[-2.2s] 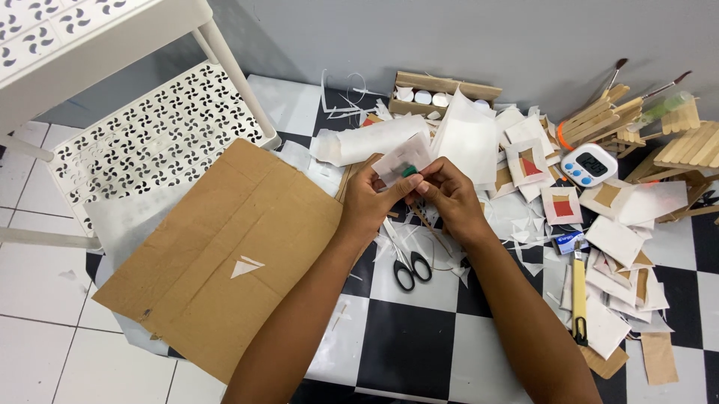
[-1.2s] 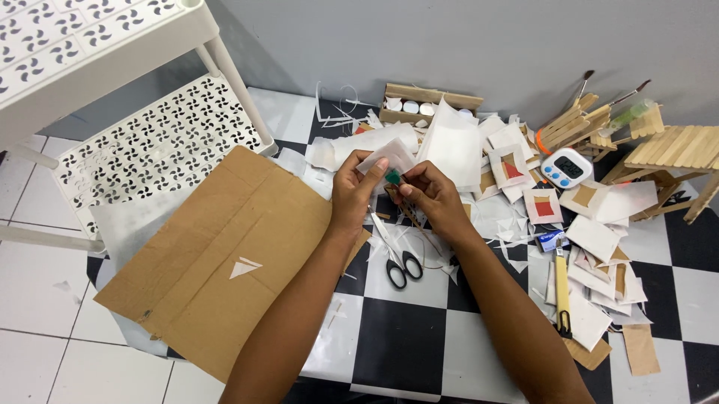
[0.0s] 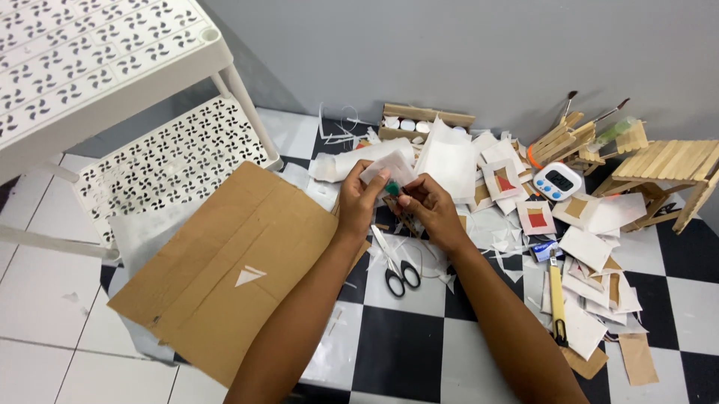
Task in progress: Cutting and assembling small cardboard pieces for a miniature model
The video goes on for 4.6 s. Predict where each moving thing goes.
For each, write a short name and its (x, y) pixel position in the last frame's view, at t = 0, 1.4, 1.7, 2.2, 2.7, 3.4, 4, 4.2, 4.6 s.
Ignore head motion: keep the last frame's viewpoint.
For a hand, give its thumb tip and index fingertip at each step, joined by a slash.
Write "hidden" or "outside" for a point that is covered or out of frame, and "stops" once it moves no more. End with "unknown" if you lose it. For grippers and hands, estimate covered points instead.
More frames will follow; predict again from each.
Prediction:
green and silver stapler: (395, 195) (397, 194) (397, 193) (397, 193) (400, 193) (432, 176) stops
right hand: (397, 198)/(400, 189) (401, 197)/(403, 190) (401, 196)/(403, 189) (401, 194)/(403, 187) (404, 193)/(407, 182) (414, 182)/(409, 173) stops

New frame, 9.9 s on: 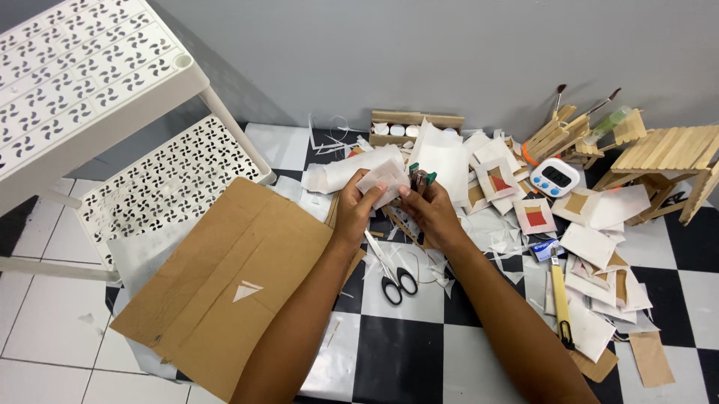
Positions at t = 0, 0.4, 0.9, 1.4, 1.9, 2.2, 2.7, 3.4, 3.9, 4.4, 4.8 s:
small cardboard square with white paper backing: (383, 183) (386, 182) (387, 183) (389, 182) (388, 184) (388, 184) (387, 184) (388, 183) (362, 168) (373, 179) (381, 191)
green and silver stapler: (420, 181) (424, 179) (425, 179) (427, 178) (425, 179) (424, 179) (423, 178) (425, 178) (427, 172) (458, 230) (468, 227)
left hand: (383, 185)/(382, 183) (384, 184)/(384, 183) (386, 185)/(386, 183) (387, 186)/(387, 184) (387, 186)/(387, 184) (387, 186)/(387, 185) (387, 185)/(387, 186) (391, 188)/(388, 184) (368, 172)/(358, 171) (376, 179)/(366, 166) (369, 196)/(379, 187)
right hand: (394, 186)/(401, 185) (401, 184)/(404, 182) (405, 188)/(407, 184) (405, 187)/(407, 182) (404, 186)/(405, 182) (404, 187)/(405, 183) (404, 186)/(405, 181) (403, 185)/(404, 178) (423, 186)/(415, 152) (465, 243)/(462, 219) (398, 288)/(402, 268)

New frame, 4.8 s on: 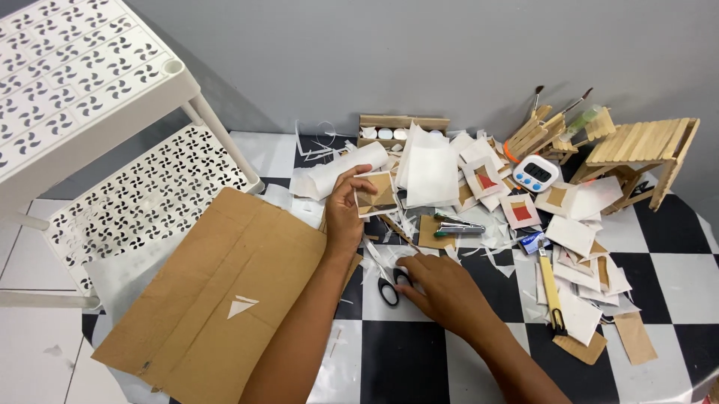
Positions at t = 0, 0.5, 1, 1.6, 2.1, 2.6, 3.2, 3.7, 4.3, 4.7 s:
small cardboard square with white paper backing: (375, 194) (377, 193) (376, 188) (396, 207) (388, 201) (389, 198) (394, 203) (392, 202) stops
black-handled scissors: (385, 274) (390, 274) (429, 243) (413, 226) (405, 223) (403, 217) (401, 219) (403, 219) (398, 216) (398, 215)
left hand: (363, 200)/(374, 190) (357, 189)/(379, 182) (379, 194)/(372, 174) (399, 209)/(396, 199) (390, 203)/(390, 197) (389, 202)/(387, 200) (390, 205)/(384, 211) (388, 206)/(381, 211) (387, 203)/(381, 208) (389, 202)/(386, 201)
right hand: (398, 290)/(400, 270) (399, 293)/(396, 270) (426, 260)/(421, 226) (397, 242)/(411, 218) (394, 239)/(407, 210) (396, 237)/(407, 210) (394, 240)/(406, 217) (395, 240)/(404, 215) stops

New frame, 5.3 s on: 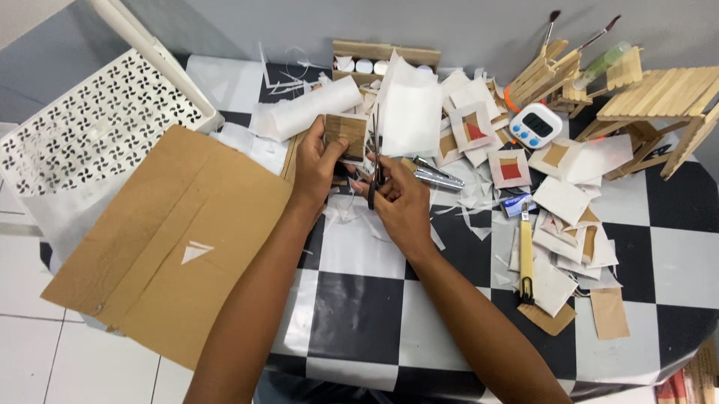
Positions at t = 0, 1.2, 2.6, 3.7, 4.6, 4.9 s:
small cardboard square with white paper backing: (345, 138) (318, 116) (327, 121) (338, 128) (342, 137) (348, 139)
black-handled scissors: (374, 165) (361, 174) (366, 177) (372, 180) (376, 182) (379, 180)
left hand: (343, 136)/(344, 129) (328, 123)/(312, 114) (335, 128)/(319, 121) (347, 132)/(333, 123) (348, 133)/(348, 124) (353, 139)/(356, 128)
right hand: (354, 185)/(371, 153) (348, 201)/(354, 163) (351, 200)/(356, 165) (355, 199)/(361, 166) (357, 198)/(363, 166) (361, 197)/(368, 168)

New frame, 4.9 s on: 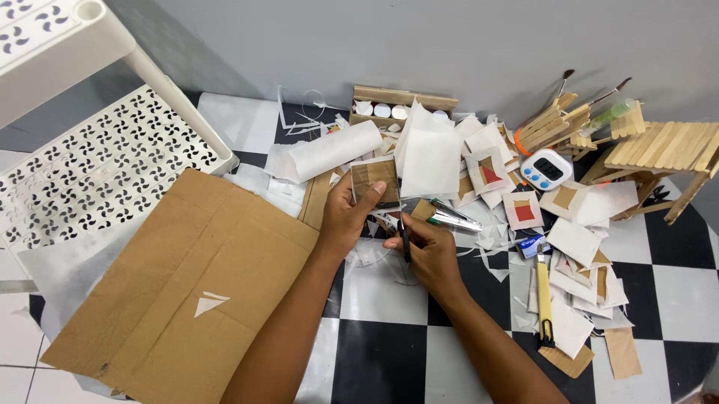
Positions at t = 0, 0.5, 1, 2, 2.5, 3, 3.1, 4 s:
small cardboard square with white paper backing: (375, 184) (381, 192) (370, 181) (360, 179) (365, 182) (366, 181) (366, 182) (378, 188)
black-handled scissors: (402, 222) (406, 220) (426, 210) (402, 219) (405, 219) (406, 219) (406, 219) (411, 216)
left hand: (382, 185)/(383, 173) (387, 191)/(389, 181) (386, 186)/(376, 184) (371, 181)/(362, 167) (377, 185)/(368, 174) (377, 185)/(369, 176) (381, 185)/(373, 173) (386, 192)/(382, 178)
right hand: (383, 239)/(390, 210) (385, 240)/(392, 214) (402, 239)/(409, 212) (389, 254)/(393, 215) (391, 252)/(391, 215) (392, 253)/(394, 218) (392, 252)/(394, 216) (393, 243)/(397, 218)

